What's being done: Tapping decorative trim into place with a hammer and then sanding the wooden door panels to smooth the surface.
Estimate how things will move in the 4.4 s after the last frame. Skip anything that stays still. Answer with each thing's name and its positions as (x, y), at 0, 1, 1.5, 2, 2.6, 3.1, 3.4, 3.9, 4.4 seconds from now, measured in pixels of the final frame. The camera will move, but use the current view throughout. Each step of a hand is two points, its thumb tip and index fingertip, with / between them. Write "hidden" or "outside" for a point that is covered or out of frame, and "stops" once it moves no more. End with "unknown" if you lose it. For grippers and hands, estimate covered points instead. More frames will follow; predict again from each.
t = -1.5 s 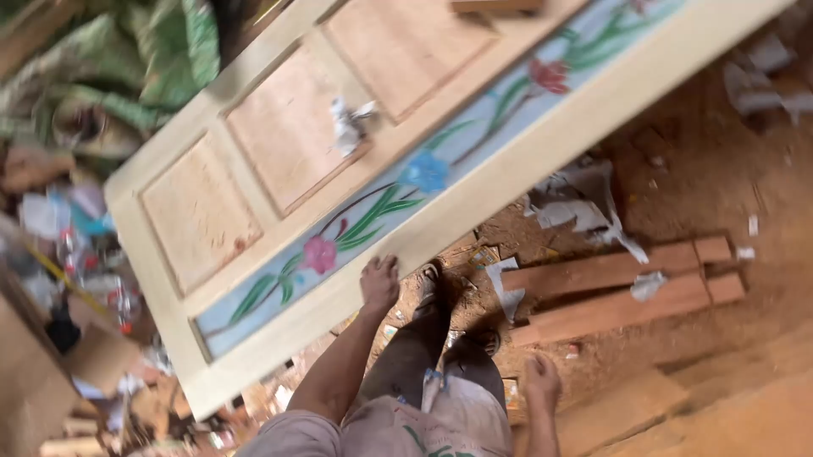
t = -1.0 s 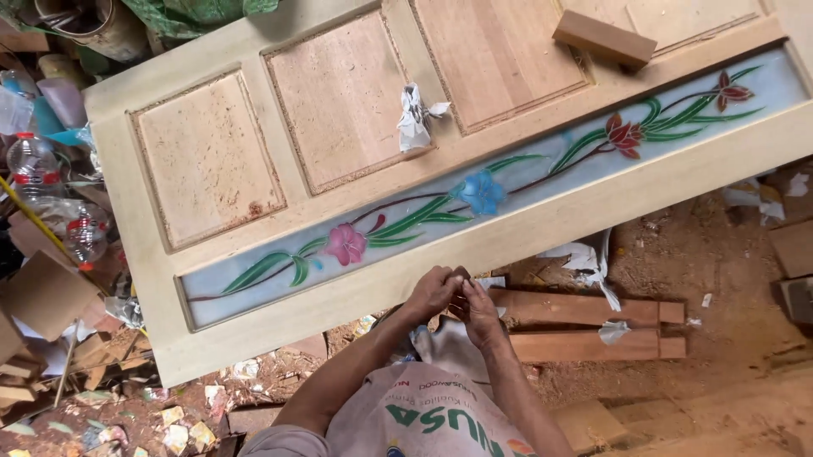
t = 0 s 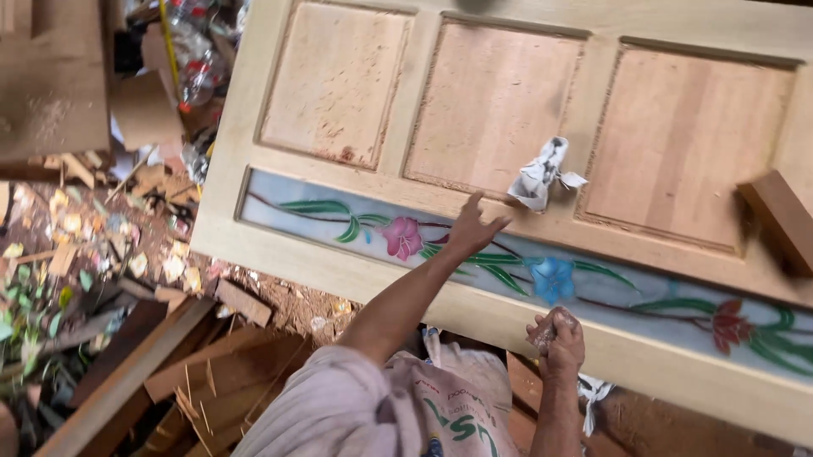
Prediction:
small reddish-brown sandpaper piece: (545, 329) (459, 247) hidden hidden (362, 179) (395, 177) (367, 160) (344, 137) (352, 147)
left hand: (509, 219)/(482, 192) (402, 212)/(397, 179) (224, 143)/(208, 142) (219, 134)/(209, 138) (216, 129)/(207, 136) stops
right hand: (558, 316)/(561, 313) (463, 234)/(463, 239) (358, 182)/(367, 174) (333, 177)/(331, 167) (374, 168)/(369, 160) (408, 169)/(418, 167) (371, 175)/(389, 153) (361, 158)/(349, 140) (354, 148)/(350, 136)

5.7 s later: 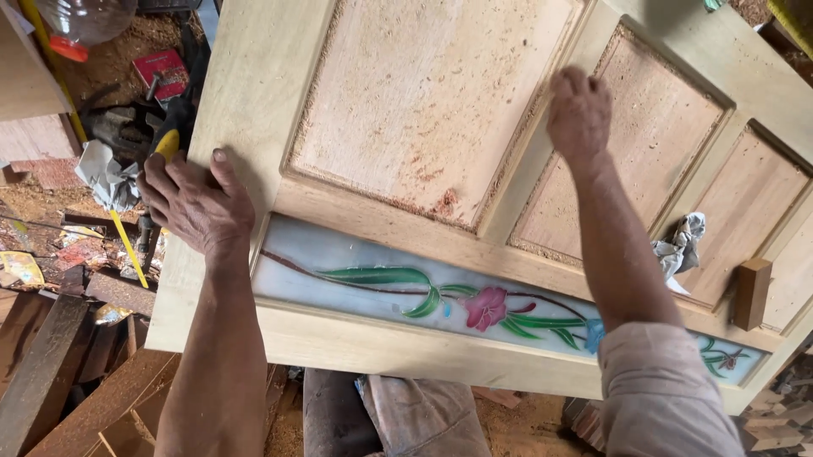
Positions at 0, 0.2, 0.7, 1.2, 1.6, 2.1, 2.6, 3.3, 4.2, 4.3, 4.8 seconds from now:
left hand: (213, 154)/(184, 161) (215, 151)/(182, 158) (214, 149)/(184, 159) (212, 147)/(177, 157) (209, 149)/(176, 158) (205, 152)/(170, 160) (209, 152)/(170, 153) (209, 156)/(169, 155) (216, 151)/(176, 153) stops
right hand: (562, 94)/(552, 82) (592, 27)/(581, 16) (581, 27)/outside (569, 54)/(564, 53) (552, 115)/(538, 107) (515, 179)/(504, 168) (439, 236)/(432, 220) (463, 243)/(456, 231) (291, 194)/(286, 180) (313, 201)/(308, 189) (342, 206)/(337, 197)

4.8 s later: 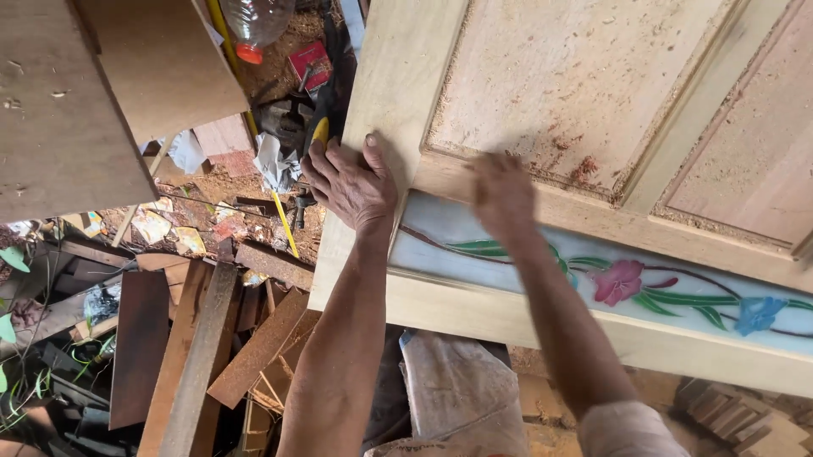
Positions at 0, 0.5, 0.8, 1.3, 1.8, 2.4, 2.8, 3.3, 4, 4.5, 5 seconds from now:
small reddish-brown sandpaper piece: (427, 154) (424, 158) (422, 160) hidden hidden hidden hidden hidden outside hidden hidden
left hand: (372, 138)/(334, 140) (371, 138)/(333, 139) (366, 141)/(327, 132) (376, 45)/(344, 41) (379, 35)/(345, 44) (376, 40)/(347, 52) (378, 41)/(348, 55) (381, 32)/(350, 48) (381, 39)/(351, 52) stops
right hand: (478, 179)/(472, 170) (496, 187)/(491, 182) (418, 173)/(419, 165) (432, 93)/(430, 96) (452, 47)/(442, 56) outside outside outside outside outside (729, 38)/(717, 46)

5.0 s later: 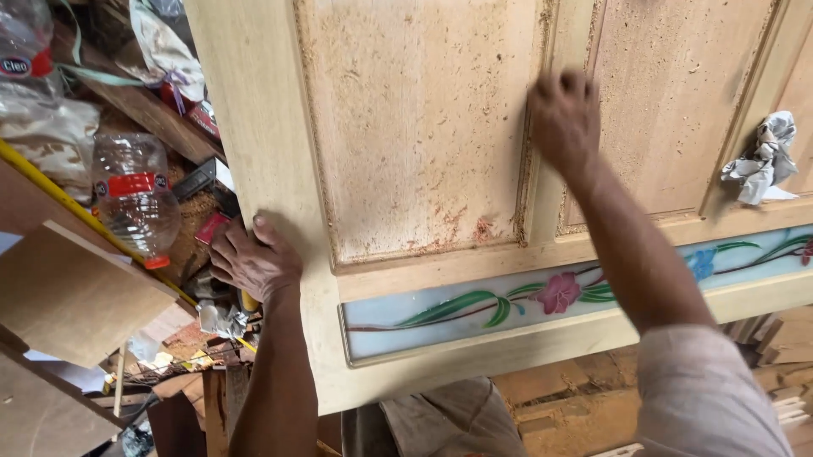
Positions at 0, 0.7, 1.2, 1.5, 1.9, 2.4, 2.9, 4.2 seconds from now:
small reddish-brown sandpaper piece: hidden (494, 324) (627, 323) (697, 300) (737, 291) hidden hidden hidden
crumpled white paper: (762, 161) (762, 161) (762, 161) (762, 161) (766, 166) (564, 158) (430, 211) (442, 164)
left hand: (254, 220)/(239, 220) (263, 217)/(237, 223) (306, 280)/(259, 258) (615, 266)/(604, 251) (744, 191)/(778, 154) (563, 174)/(554, 179) (457, 226)/(407, 244) (464, 217)/(403, 229)
right hand: (549, 93)/(542, 100) (489, 337)/(487, 329) (627, 329)/(626, 318) (695, 307)/(692, 296) (733, 299)/(734, 287) (727, 229)/(730, 223) (708, 230)/(707, 227) (599, 249)/(585, 246)

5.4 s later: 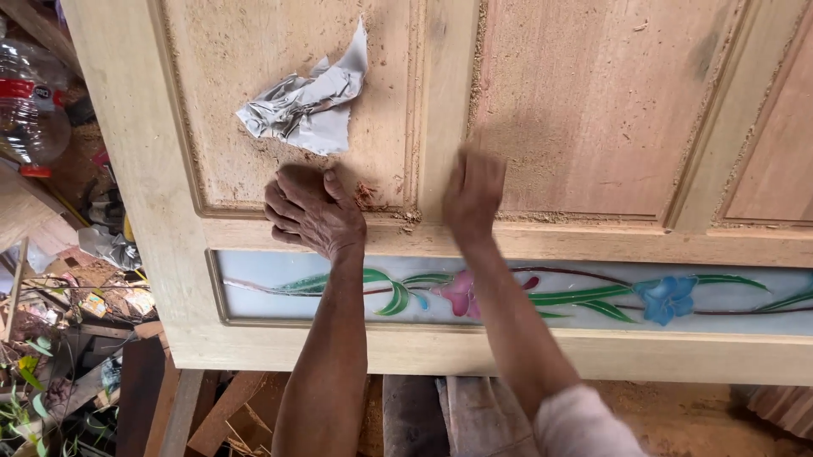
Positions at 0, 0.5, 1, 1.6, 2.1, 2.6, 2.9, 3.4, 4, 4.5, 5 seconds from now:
right hand: (459, 162)/(457, 160) (462, 103)/(459, 108) (464, 45)/(465, 48) outside outside outside outside outside outside (717, 138)/(706, 119) unknown

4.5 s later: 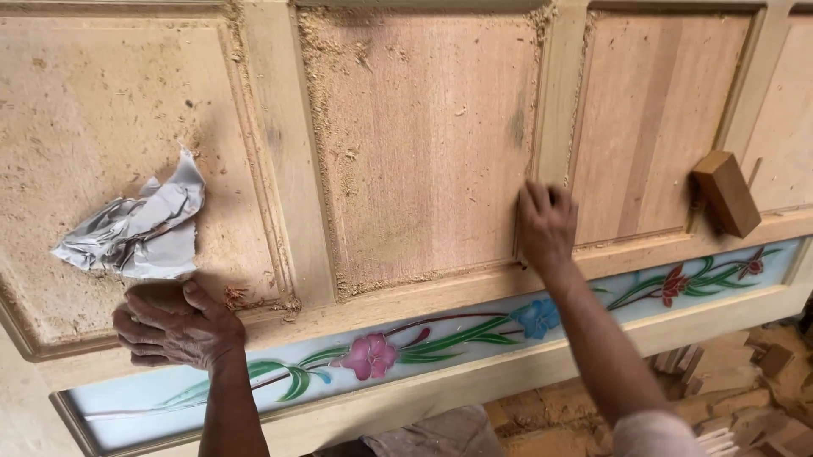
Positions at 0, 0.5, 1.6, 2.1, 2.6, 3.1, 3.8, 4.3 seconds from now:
left hand: (184, 281)/(126, 292) (187, 283)/(127, 292) (183, 281)/(122, 292) (181, 287)/(125, 296) (178, 286)/(121, 298) (171, 286)/(111, 299) (186, 296)/(121, 306) (203, 318)/(133, 318)

